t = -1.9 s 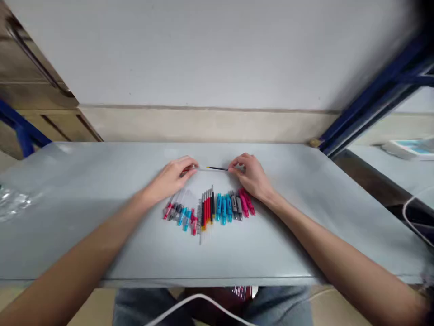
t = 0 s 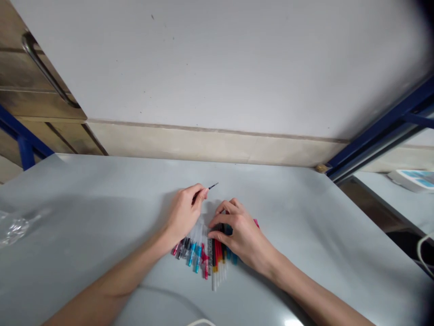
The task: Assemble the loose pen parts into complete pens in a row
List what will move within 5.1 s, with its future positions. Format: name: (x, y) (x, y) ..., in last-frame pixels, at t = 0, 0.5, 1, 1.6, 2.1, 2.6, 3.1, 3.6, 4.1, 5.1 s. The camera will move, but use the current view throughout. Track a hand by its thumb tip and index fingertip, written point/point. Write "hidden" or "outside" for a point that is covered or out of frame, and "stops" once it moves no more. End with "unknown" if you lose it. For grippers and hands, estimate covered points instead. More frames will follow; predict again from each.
clear pen barrel with pink clicker: (197, 196) (199, 196) (202, 199) (204, 200) (173, 204) (166, 206) (198, 202) (189, 199) (195, 201) (197, 203)
black ink refill: (210, 187) (211, 189) (214, 196) (215, 198) (217, 207) (213, 200) (206, 198) (196, 194) (203, 198) (202, 200)
small metal spring: hidden hidden (227, 197) (225, 197) (221, 207) (215, 202) (211, 198) (201, 193) (208, 196) hidden
pink pen grip section: (256, 224) (256, 224) (256, 224) (256, 224) (256, 224) (256, 224) (253, 186) (241, 195) (223, 195) (224, 194)
left hand: (208, 189)/(206, 203) (208, 191)/(207, 201) (211, 196)/(214, 202) (213, 198)/(215, 203) (220, 209)/(214, 212) (212, 202)/(215, 201) (208, 199)/(209, 202) (200, 194)/(199, 198) (204, 197)/(205, 201) (210, 199)/(211, 204)
right hand: (210, 234)/(208, 232) (209, 233)/(209, 234) (234, 194)/(237, 193) (230, 197)/(231, 197) (222, 205)/(222, 205) (264, 257)/(257, 203) (271, 172)/(245, 191) (246, 178)/(239, 192) (232, 193)/(231, 193) (233, 191)/(231, 192)

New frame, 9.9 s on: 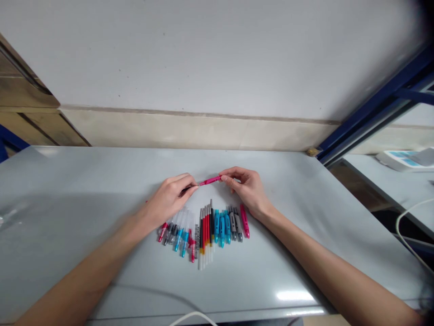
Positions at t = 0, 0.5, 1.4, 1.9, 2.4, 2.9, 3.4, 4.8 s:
clear pen barrel with pink clicker: (185, 189) (186, 190) (186, 191) (186, 191) (189, 188) (177, 185) (188, 186) (189, 186)
pink pen grip section: (213, 179) (213, 180) (212, 181) (212, 181) (209, 184) (204, 184) (204, 185) (210, 182)
left hand: (197, 187)/(196, 193) (196, 188)/(196, 193) (195, 188)/(195, 194) (196, 188)/(196, 194) (200, 190)/(200, 184) (191, 189)/(206, 181) (190, 187)/(205, 172) (197, 188)/(203, 163)
right hand: (222, 176)/(219, 177) (223, 176)/(219, 177) (224, 177)/(219, 178) (223, 178)/(219, 178) (219, 179)/(215, 180) (216, 186)/(208, 186) (217, 187)/(210, 187) (221, 181)/(215, 178)

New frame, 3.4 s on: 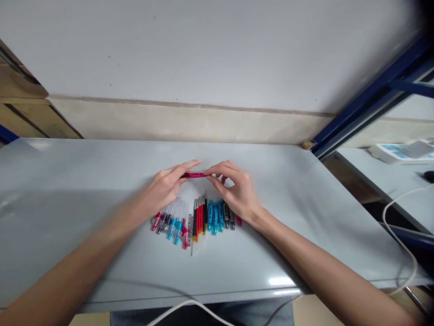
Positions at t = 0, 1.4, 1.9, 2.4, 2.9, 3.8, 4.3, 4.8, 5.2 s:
clear pen barrel with pink clicker: (182, 177) (183, 176) (190, 180) (190, 171) (186, 167) (189, 169) (188, 171) (191, 170) (187, 172)
black ink refill: hidden (188, 175) (192, 173) (195, 171) (197, 166) (202, 167) (200, 171) (202, 168) (198, 172)
pink pen grip section: (197, 175) (204, 173) (205, 177) (208, 169) (212, 165) (216, 166) (216, 170) (217, 167) (212, 173)
left hand: (184, 178)/(199, 163) (191, 179)/(196, 154) (191, 185)/(206, 162) (189, 174)/(191, 171) (189, 173)/(191, 168) (192, 175)/(192, 170) (190, 174)/(189, 172) (190, 173)/(193, 171) (187, 171)/(189, 173)
right hand: (210, 177)/(202, 177) (214, 172)/(208, 169) (212, 169)/(215, 187) (217, 162)/(218, 177) (218, 162)/(221, 171) (223, 157)/(225, 172) (221, 160)/(230, 182) (223, 158)/(229, 174) (218, 163)/(231, 178)

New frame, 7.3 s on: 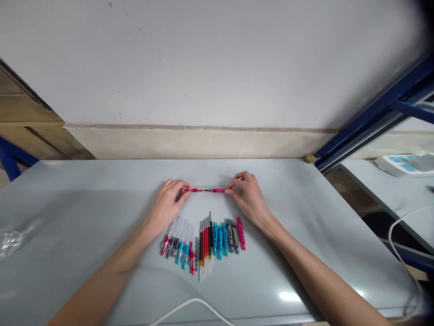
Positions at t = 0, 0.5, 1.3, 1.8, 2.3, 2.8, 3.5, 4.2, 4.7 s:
clear pen barrel with pink clicker: (166, 242) (166, 242) (166, 224) (173, 194) (197, 192) (198, 195) (203, 200) (201, 199) (199, 197)
black ink refill: (211, 236) (211, 236) (211, 236) (211, 236) (211, 228) (213, 214) (236, 201) (221, 188) (216, 190)
left hand: (189, 191)/(190, 191) (176, 194)/(176, 200) (168, 216)/(165, 223) (180, 191)/(175, 194) (198, 193)/(200, 191) (200, 196)/(202, 194) (204, 201)/(207, 199) (204, 199)/(206, 198) (203, 199)/(204, 197)
right hand: (227, 189)/(227, 191) (212, 214)/(214, 219) (215, 207)/(216, 216) (215, 210)/(218, 219) (215, 209)/(220, 220) (222, 197)/(223, 210) (233, 180)/(235, 190) (236, 176)/(235, 182) (234, 179)/(231, 184)

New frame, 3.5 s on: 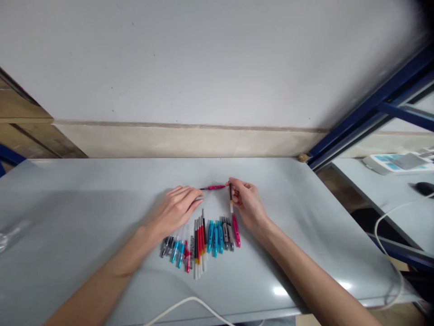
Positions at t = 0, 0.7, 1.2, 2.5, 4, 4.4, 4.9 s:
clear pen barrel with pink clicker: (198, 198) (196, 197) (195, 196) (190, 194) (159, 204) (160, 204) (155, 203)
black ink refill: (231, 199) (216, 186) (210, 189) (191, 193) (199, 194) hidden hidden
small metal spring: hidden hidden hidden (192, 255) (205, 196) (204, 200) hidden
left hand: (200, 200)/(202, 198) (199, 198)/(201, 196) (199, 197)/(199, 195) (193, 192)/(191, 197) (188, 200)/(200, 199) (198, 201)/(201, 202) (205, 204)/(198, 205)
right hand: (229, 178)/(230, 189) (231, 174)/(231, 180) (229, 177)/(226, 182) (193, 264)/(201, 248) (208, 197)/(211, 194) (206, 200)/(206, 201) (203, 202)/(201, 198)

